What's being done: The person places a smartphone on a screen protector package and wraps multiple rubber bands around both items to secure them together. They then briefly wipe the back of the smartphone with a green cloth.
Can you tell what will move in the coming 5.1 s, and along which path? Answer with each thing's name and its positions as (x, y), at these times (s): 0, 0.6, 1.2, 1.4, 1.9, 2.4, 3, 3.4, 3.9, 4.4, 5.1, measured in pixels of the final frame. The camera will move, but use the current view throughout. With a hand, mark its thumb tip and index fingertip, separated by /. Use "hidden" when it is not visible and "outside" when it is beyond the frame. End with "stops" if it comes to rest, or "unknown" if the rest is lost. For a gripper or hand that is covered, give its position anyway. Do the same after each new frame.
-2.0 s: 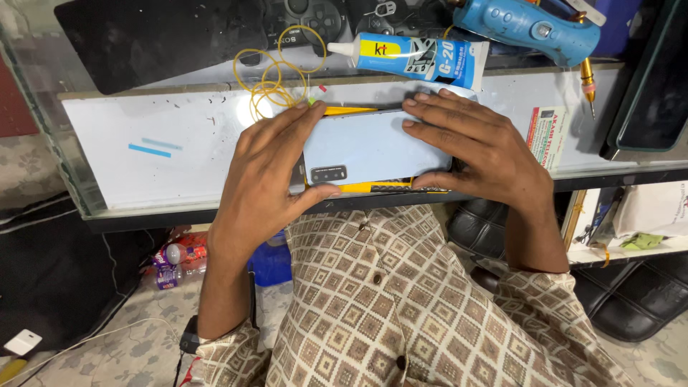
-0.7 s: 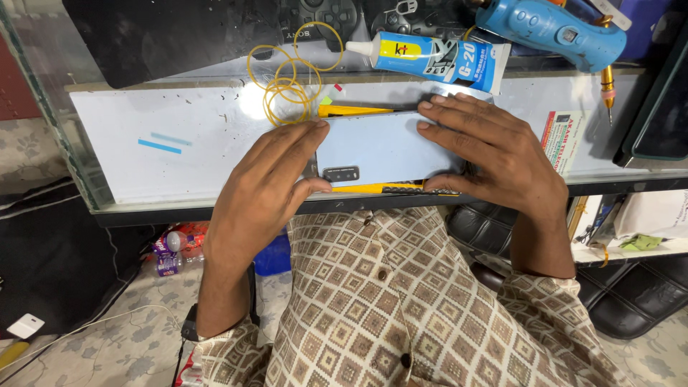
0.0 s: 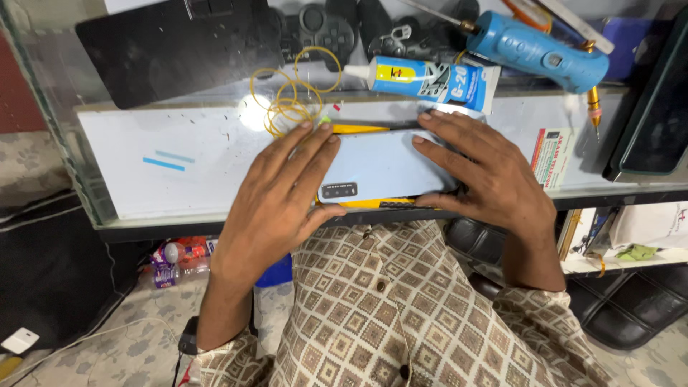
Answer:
light blue smartphone: (385, 166) (394, 169) (397, 173) (395, 172) (397, 178) (399, 175) (410, 166) (409, 158) (401, 171) (397, 171) (386, 174)
left hand: (345, 217)/(333, 140) (344, 209)/(343, 142) (352, 212)/(355, 132) (350, 212)/(358, 136) (353, 212)/(360, 152) (351, 213)/(361, 139) (359, 171)/(367, 129) (358, 148)/(365, 125) (361, 145)/(378, 130) (356, 140)/(364, 128) (357, 167)/(361, 149)
right hand: (416, 205)/(415, 142) (425, 195)/(429, 142) (419, 227)/(436, 150) (407, 198)/(422, 135) (403, 199)/(402, 143) (403, 185)/(398, 148) (425, 178)/(428, 146) (421, 175)/(429, 139) (412, 184)/(409, 141) (403, 182)/(396, 139) (398, 190)/(398, 166)

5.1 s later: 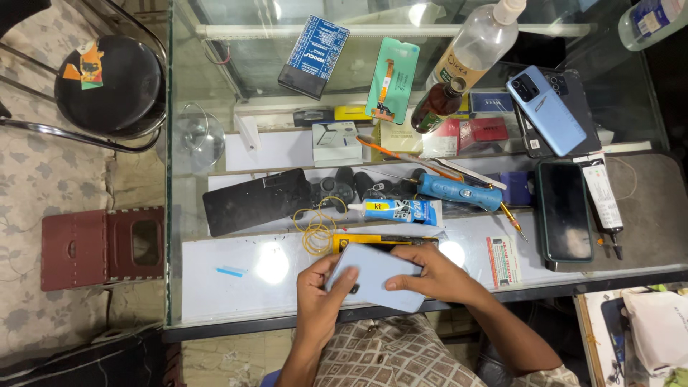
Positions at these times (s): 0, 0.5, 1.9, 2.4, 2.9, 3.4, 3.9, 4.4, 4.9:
light blue smartphone: (376, 277) (369, 252) (382, 254) (382, 257) (371, 262) (372, 261) (368, 247) (363, 250) (395, 235)
left hand: (355, 272)/(357, 260) (354, 263)/(351, 238) (332, 242)/(349, 229) (339, 242)/(352, 229) (365, 244)/(373, 222) (366, 242)/(376, 230) (378, 239)/(375, 225) (379, 248)/(372, 232) (379, 264)/(375, 241)
right hand: (386, 289)/(385, 274) (376, 262)/(377, 252) (389, 277)/(398, 249) (390, 275)/(396, 253) (383, 284)/(387, 254) (380, 282)/(383, 261) (379, 270)/(382, 243) (392, 248)/(387, 243) (421, 228)/(406, 224)

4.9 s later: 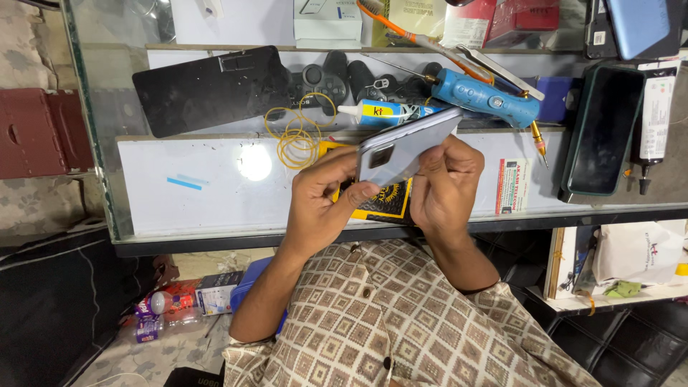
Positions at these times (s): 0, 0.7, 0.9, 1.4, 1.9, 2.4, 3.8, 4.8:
light blue smartphone: (400, 154) (407, 135) (406, 132) (402, 134) (399, 132) (380, 145) (369, 149) (377, 155)
left hand: (377, 188)/(375, 160) (364, 183)/(366, 143) (365, 175)/(361, 139) (361, 174)/(360, 149) (359, 176)/(357, 142) (385, 105)/(365, 59) (322, 110)/(356, 74) (337, 125)/(327, 66)
right hand: (435, 148)/(416, 140) (442, 134)/(420, 126) (439, 128)/(415, 120) (384, 159)/(404, 114) (382, 160)/(401, 114) (367, 168)/(385, 116) (362, 173)/(380, 124) (368, 182)/(384, 135)

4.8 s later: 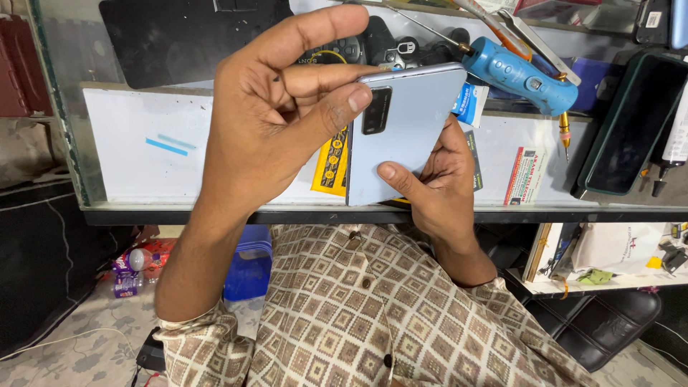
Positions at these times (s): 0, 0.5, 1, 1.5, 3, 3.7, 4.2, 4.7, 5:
light blue smartphone: (400, 134) (397, 137) (393, 141) (386, 148) (422, 161) (429, 153) (412, 126) (435, 121) (434, 131)
left hand: (363, 95)/(356, 15) (360, 96)/(345, 12) (378, 102)/(343, 25) (395, 117)/(396, 96) (399, 177)/(395, 136) (393, 198)/(397, 173) (382, 176)/(388, 153) (365, 161)/(352, 145) (359, 165)/(349, 159)
right hand: (381, 164)/(405, 109) (377, 167)/(401, 107) (372, 170)/(396, 118) (378, 179)/(396, 124) (473, 128)/(464, 135) (486, 110)/(475, 128) (414, 152)/(431, 96) (411, 147)/(435, 116) (410, 158)/(437, 133)

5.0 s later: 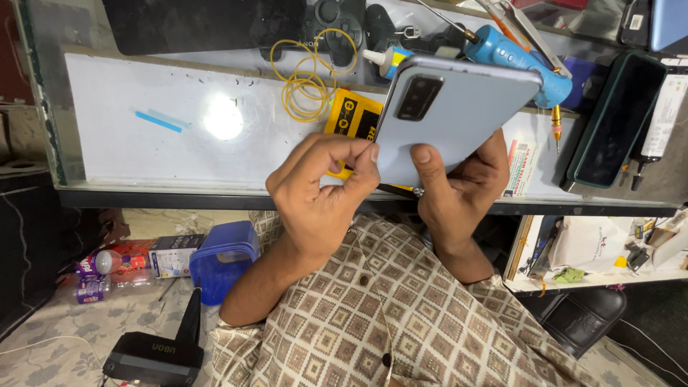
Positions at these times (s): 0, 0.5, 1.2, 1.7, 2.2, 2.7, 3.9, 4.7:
light blue smartphone: (446, 120) (433, 131) (461, 115) (443, 139) (473, 151) (457, 162) (403, 168) (395, 181)
yellow rubber band: hidden hidden hidden hidden hidden hidden (315, 135) (287, 189)
left hand: (371, 152)/(362, 146) (369, 160)/(358, 159) (391, 183)/(401, 159) (394, 190)/(397, 172) (417, 199)/(426, 176) (278, 94)/(301, 69) (329, 168)/(334, 87) (193, 198)/(184, 238)
right hand: (421, 147)/(446, 123) (414, 152)/(434, 121) (450, 137)/(466, 102) (439, 147)/(456, 121) (447, 168)/(466, 153) (434, 165)/(463, 142) (397, 175)/(404, 144) (396, 191)/(394, 160)

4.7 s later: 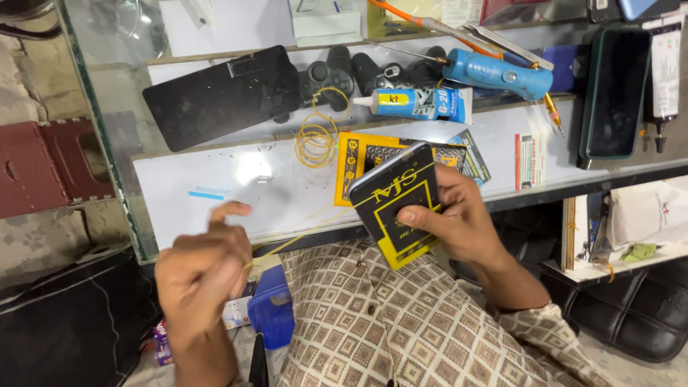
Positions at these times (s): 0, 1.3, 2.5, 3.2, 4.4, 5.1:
light blue smartphone: (400, 206) (366, 204) (363, 174) (369, 201) (383, 227) (372, 222)
yellow rubber band: (306, 233) (371, 209) (316, 162) (361, 205) (362, 221) (357, 203)
left hand: (235, 255)/(234, 288) (368, 237)/(350, 185) (267, 210)/(233, 162) (384, 218)/(364, 160) (362, 266)/(388, 282) (331, 220)/(308, 196)
right hand: (402, 215)/(396, 188) (376, 225)/(369, 198) (367, 164)/(358, 140) (388, 223)/(378, 186) (391, 240)/(370, 221) (379, 220)/(357, 197)

